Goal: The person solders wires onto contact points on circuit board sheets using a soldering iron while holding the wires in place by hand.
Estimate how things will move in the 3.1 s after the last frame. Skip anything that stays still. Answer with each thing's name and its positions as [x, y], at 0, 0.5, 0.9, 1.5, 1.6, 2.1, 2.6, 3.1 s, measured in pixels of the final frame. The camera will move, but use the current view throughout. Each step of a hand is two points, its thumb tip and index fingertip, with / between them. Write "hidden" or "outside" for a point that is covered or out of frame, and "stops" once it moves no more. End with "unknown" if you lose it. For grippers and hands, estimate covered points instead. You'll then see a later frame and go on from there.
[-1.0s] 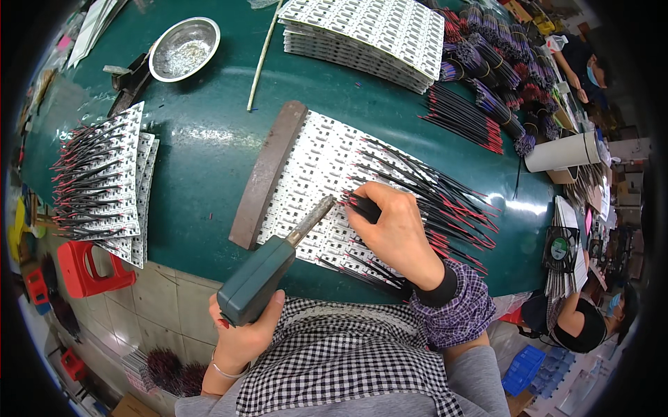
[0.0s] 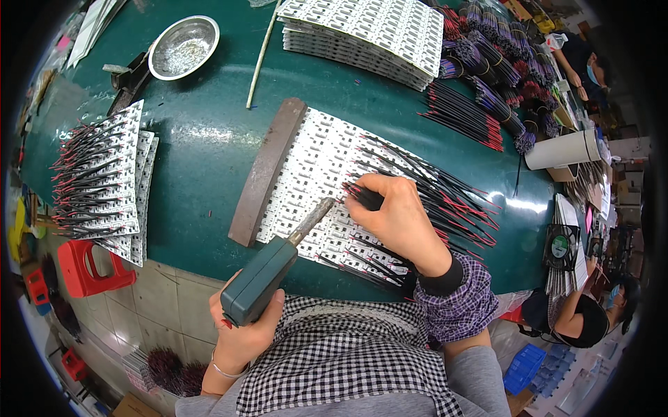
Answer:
green soldering gun: [264, 272] [249, 276] [243, 277] [261, 280] [263, 279] [255, 283] [261, 282] [261, 282]
bunch of black and red wires: [369, 198] [371, 202] [373, 219] [364, 216] [364, 217] [365, 217] [366, 213] [366, 209]
left hand: [280, 294]/[271, 281] [269, 301]/[257, 278] [263, 303]/[247, 275] [276, 302]/[269, 295] [278, 301]/[269, 291] [274, 305]/[265, 297] [276, 308]/[267, 286] [277, 303]/[269, 296]
right hand: [353, 203]/[360, 198] [356, 204]/[363, 193] [361, 221]/[359, 203] [352, 221]/[355, 210] [352, 221]/[355, 210] [351, 221]/[354, 209] [347, 216]/[353, 205] [347, 215]/[353, 203]

